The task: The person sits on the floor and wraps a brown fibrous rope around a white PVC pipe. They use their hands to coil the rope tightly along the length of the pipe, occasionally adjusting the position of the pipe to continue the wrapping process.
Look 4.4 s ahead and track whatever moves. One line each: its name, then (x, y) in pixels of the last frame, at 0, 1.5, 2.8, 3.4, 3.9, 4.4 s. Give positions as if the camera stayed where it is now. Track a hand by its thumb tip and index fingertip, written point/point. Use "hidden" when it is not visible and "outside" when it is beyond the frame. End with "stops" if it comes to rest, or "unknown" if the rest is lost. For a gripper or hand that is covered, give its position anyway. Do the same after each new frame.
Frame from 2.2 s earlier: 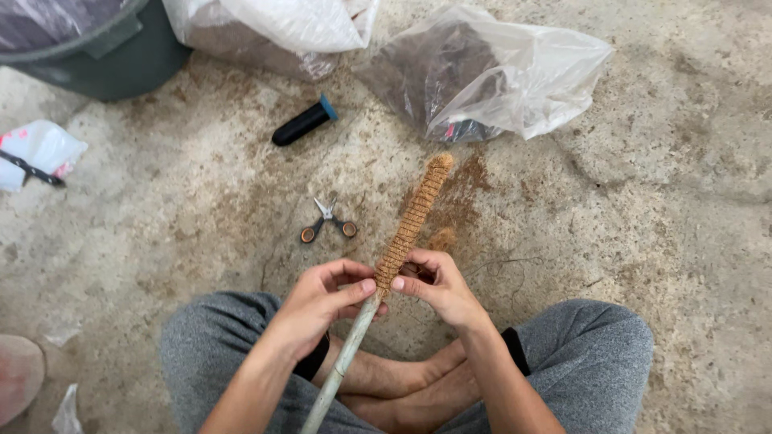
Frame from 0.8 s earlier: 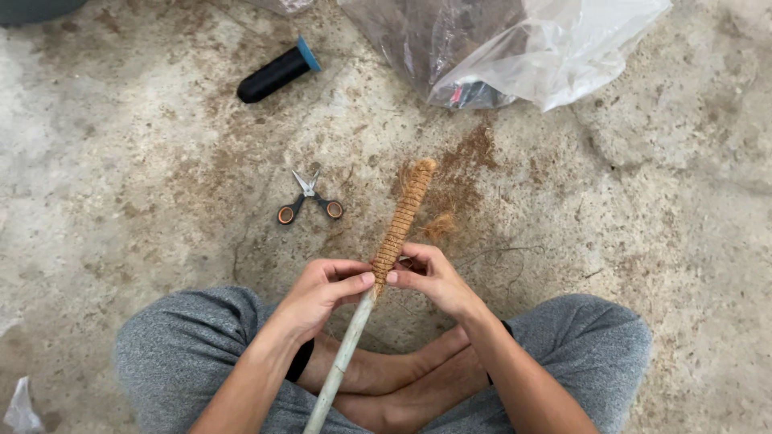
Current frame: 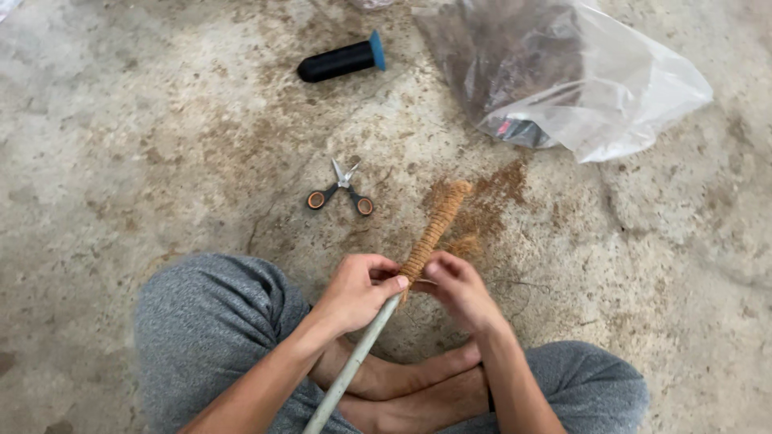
white PVC pipe wrapped in brown fiber: (397, 293) (400, 292) (404, 283) (419, 278) (423, 270) (423, 272)
tuft of brown coconut fiber: (464, 246) (517, 242) (513, 259) (467, 258) (451, 264) (443, 269)
left hand: (404, 280)/(404, 273) (401, 281)/(404, 272) (404, 270)/(408, 261) (423, 267)/(424, 257) stops
right hand: (435, 266)/(419, 259) (525, 238)/(532, 229) (517, 257)/(531, 240) (462, 271)/(474, 238) (437, 268)/(450, 254) (443, 272)/(446, 263)

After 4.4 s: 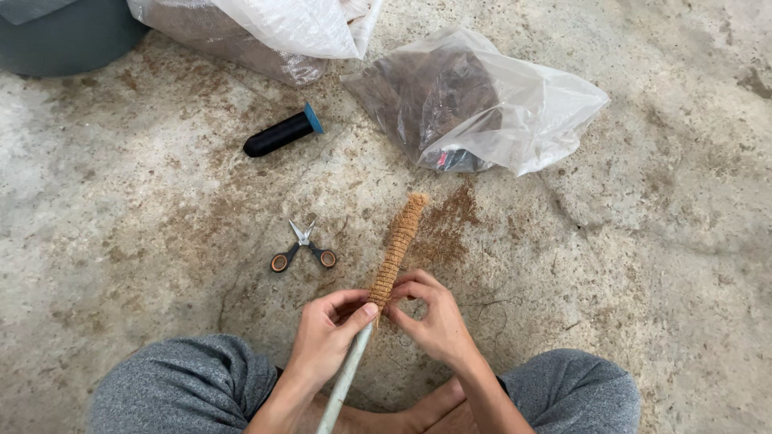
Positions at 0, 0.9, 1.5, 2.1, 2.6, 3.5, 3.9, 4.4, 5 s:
white PVC pipe wrapped in brown fiber: (373, 313) (364, 315) (369, 315) (366, 311) (362, 307) (353, 323) (350, 325) (353, 325) (357, 324)
tuft of brown coconut fiber: (396, 306) (390, 302) (392, 297) (394, 293) (391, 288) (375, 301) (375, 310) stops
left hand: (373, 308)/(373, 296) (364, 304)/(367, 292) (370, 309)/(367, 299) (367, 307)/(362, 293) (364, 302)/(361, 290) (352, 311)/(356, 300) stops
right hand: (391, 310)/(394, 300) (382, 306)/(383, 292) (387, 307)/(386, 303) (398, 291)/(394, 286) (398, 289)/(399, 278) (381, 308)/(387, 284) (388, 307)/(387, 296) (378, 310)/(377, 307) (375, 319)/(378, 312)

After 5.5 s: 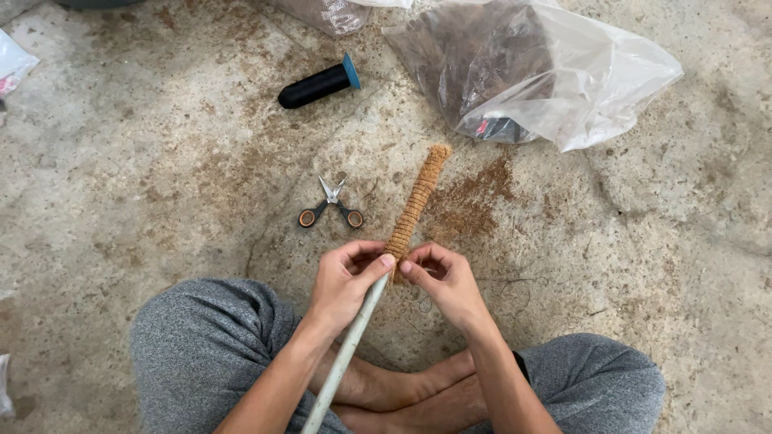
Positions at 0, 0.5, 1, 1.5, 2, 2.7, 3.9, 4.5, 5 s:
white PVC pipe wrapped in brown fiber: (385, 272) (377, 269) (370, 266) (400, 280) (405, 276) (416, 272) (414, 279) (419, 285) (422, 285)
tuft of brown coconut fiber: (401, 268) (403, 261) (432, 247) (453, 269) (498, 271) (461, 275) (469, 289) (467, 305) (466, 308)
left hand: (389, 259)/(387, 248) (383, 256)/(383, 246) (375, 248)/(376, 237) (398, 269)/(402, 252) (410, 262)/(408, 243) (425, 261)/(421, 245) (417, 263)/(413, 242) (420, 263)/(419, 255) (420, 264)/(420, 258)
right hand: (408, 266)/(407, 265) (414, 261)/(413, 259) (443, 260)/(447, 256) (477, 272)/(475, 263) (514, 265)/(512, 253) (478, 278)/(464, 259) (437, 290)/(437, 275) (431, 294)/(439, 283) (436, 291)/(445, 280)

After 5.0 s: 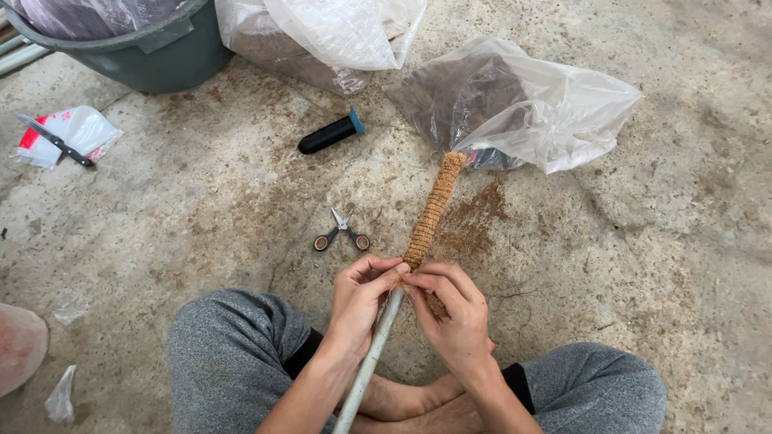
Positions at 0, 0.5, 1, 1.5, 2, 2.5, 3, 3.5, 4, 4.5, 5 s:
white PVC pipe wrapped in brown fiber: (399, 286) (402, 284) (393, 277) (404, 281) (413, 288) (417, 292) (416, 290) (420, 292) (420, 294) (416, 296) (411, 300)
tuft of brown coconut fiber: (434, 301) (439, 291) (417, 285) (417, 288) (422, 296) (390, 289) (410, 275) (408, 281) (407, 286) (401, 297) (393, 299)
left hand: (401, 270)/(401, 265) (403, 274)/(402, 268) (389, 263)/(392, 256) (397, 269)/(400, 264) (411, 278)/(411, 271) (418, 282)/(419, 269) (404, 274)/(401, 264) (384, 258)/(390, 243) (376, 246)/(386, 233) (402, 282)/(401, 276) (378, 236)/(381, 228)
right hand: (409, 288)/(413, 276) (410, 287)/(413, 275) (431, 290)/(442, 275) (422, 295)/(426, 280) (425, 286)/(429, 271) (430, 283)/(424, 265) (428, 278)/(426, 262) (435, 279)/(429, 259) (433, 283)/(427, 259) (430, 289)/(423, 263) (422, 293)/(414, 266)

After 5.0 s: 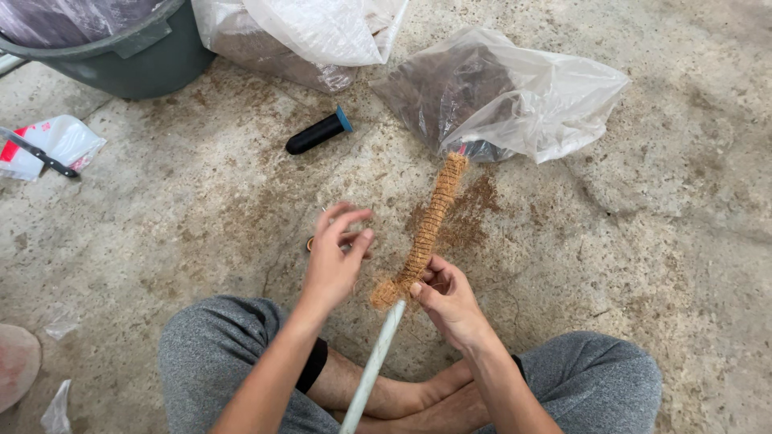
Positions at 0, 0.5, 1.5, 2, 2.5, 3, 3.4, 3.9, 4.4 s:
white PVC pipe wrapped in brown fiber: (403, 293) (402, 295) (412, 293) (405, 293) (396, 284) (398, 281) (407, 282) stops
tuft of brown coconut fiber: (385, 293) (401, 295) (416, 310) (408, 309) (407, 304) (403, 303) (409, 305) (412, 298) (417, 298)
left hand: (367, 230)/(370, 221) (389, 280)/(396, 272) (409, 299)/(414, 282) (405, 295)/(405, 286) (393, 283)/(398, 274) (394, 287)/(401, 278) (395, 285)/(406, 277) (392, 279)/(404, 270) (407, 282)/(408, 275)
right hand: (414, 285)/(405, 259) (415, 283)/(411, 260) (419, 295)/(418, 270) (433, 294)/(426, 274) (431, 307)/(437, 303) (410, 324)/(420, 305) (427, 318)/(430, 304) (426, 304)/(437, 286) (442, 306)/(443, 299)

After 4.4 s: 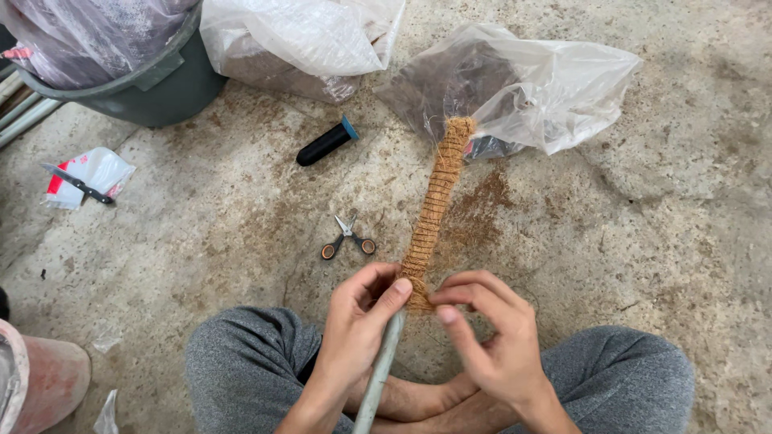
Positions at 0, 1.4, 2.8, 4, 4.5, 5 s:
white PVC pipe wrapped in brown fiber: (410, 280) (422, 283) (423, 284) (436, 297) (431, 303) (414, 313)
left hand: (408, 284)/(411, 278) (413, 286)/(428, 279) (419, 289)/(424, 283) (437, 303)/(447, 308) (425, 296)/(436, 314) (411, 320)/(425, 332)
right hand: (440, 307)/(441, 299) (438, 298)/(435, 297) (433, 285)/(435, 278) (446, 306)/(435, 284) (447, 315)/(431, 274) (457, 279)/(461, 292)

